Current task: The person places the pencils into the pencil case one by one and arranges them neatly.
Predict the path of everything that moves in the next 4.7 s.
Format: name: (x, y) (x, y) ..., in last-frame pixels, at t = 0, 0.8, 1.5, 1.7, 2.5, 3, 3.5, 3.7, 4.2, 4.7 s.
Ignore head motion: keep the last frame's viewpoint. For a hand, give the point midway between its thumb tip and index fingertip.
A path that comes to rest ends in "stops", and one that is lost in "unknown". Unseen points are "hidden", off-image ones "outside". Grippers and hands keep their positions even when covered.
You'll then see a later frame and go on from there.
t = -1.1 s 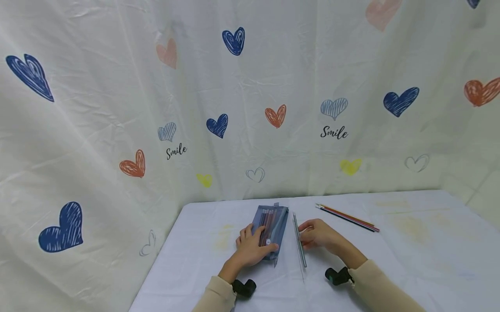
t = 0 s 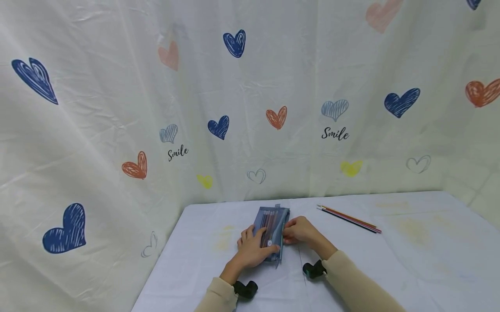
right hand: (290, 232) (289, 230) (303, 228) (315, 224) (349, 218) (356, 218) (360, 220) (359, 221) (359, 224) (358, 226)

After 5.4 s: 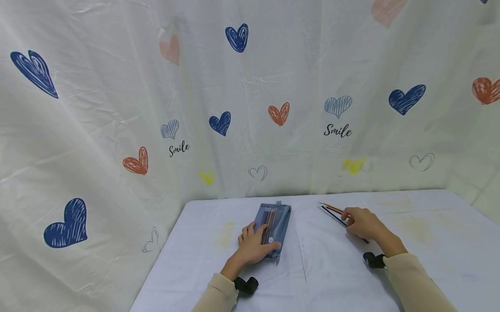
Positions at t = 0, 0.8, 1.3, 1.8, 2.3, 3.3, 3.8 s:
dark blue pencil: (345, 224) (337, 223) (331, 223) (326, 225) (317, 232) (298, 238) (289, 232)
right hand: (354, 227) (344, 224) (338, 225) (333, 225) (324, 233) (306, 240) (297, 231)

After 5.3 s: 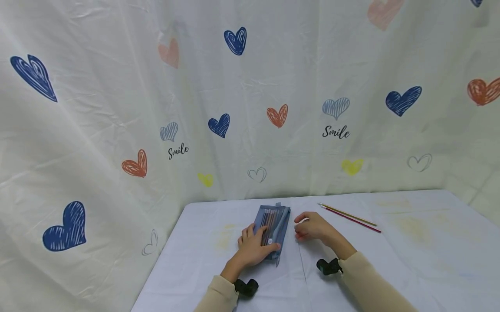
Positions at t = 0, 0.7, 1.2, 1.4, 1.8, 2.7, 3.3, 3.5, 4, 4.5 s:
red pencil: (352, 219) (352, 219) (352, 219) (352, 219) (349, 218) (346, 222) (345, 220) (343, 219) (337, 218) (335, 217)
right hand: (302, 227) (342, 214) (356, 216) (359, 219) (360, 221) (358, 224) (352, 223) (351, 222) (345, 220) (343, 219)

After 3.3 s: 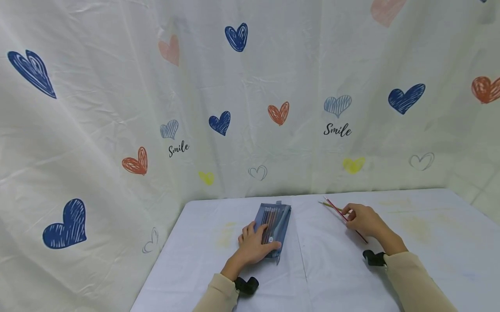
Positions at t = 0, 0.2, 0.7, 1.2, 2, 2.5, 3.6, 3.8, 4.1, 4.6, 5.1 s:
red pencil: (347, 220) (345, 219) (339, 218) (337, 217) (334, 216) (328, 217) (310, 230) (308, 233) (305, 236) (297, 238) (290, 236)
right hand: (353, 221) (352, 220) (346, 219) (344, 218) (340, 216) (334, 216) (316, 230) (314, 233) (310, 235) (303, 236) (297, 231)

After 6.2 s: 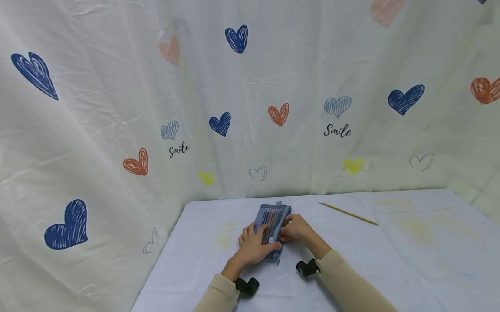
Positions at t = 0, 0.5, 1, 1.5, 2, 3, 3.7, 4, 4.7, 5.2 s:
yellow pencil: (349, 214) (349, 214) (349, 214) (349, 214) (349, 214) (343, 218) (341, 219) (339, 218) (330, 221) (321, 229)
right hand: (289, 231) (300, 227) (326, 218) (343, 211) (356, 212) (359, 221) (355, 224) (351, 223) (342, 225) (330, 231)

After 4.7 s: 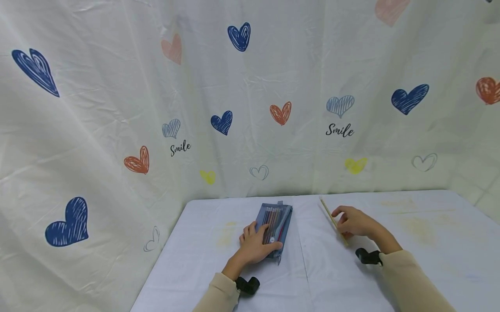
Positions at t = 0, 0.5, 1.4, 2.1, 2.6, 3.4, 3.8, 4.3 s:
yellow pencil: (334, 222) (323, 229) (310, 236) (301, 235) (292, 237) hidden hidden hidden
right hand: (344, 226) (331, 231) (316, 238) (306, 235) (296, 235) (288, 233) (288, 235) (300, 231)

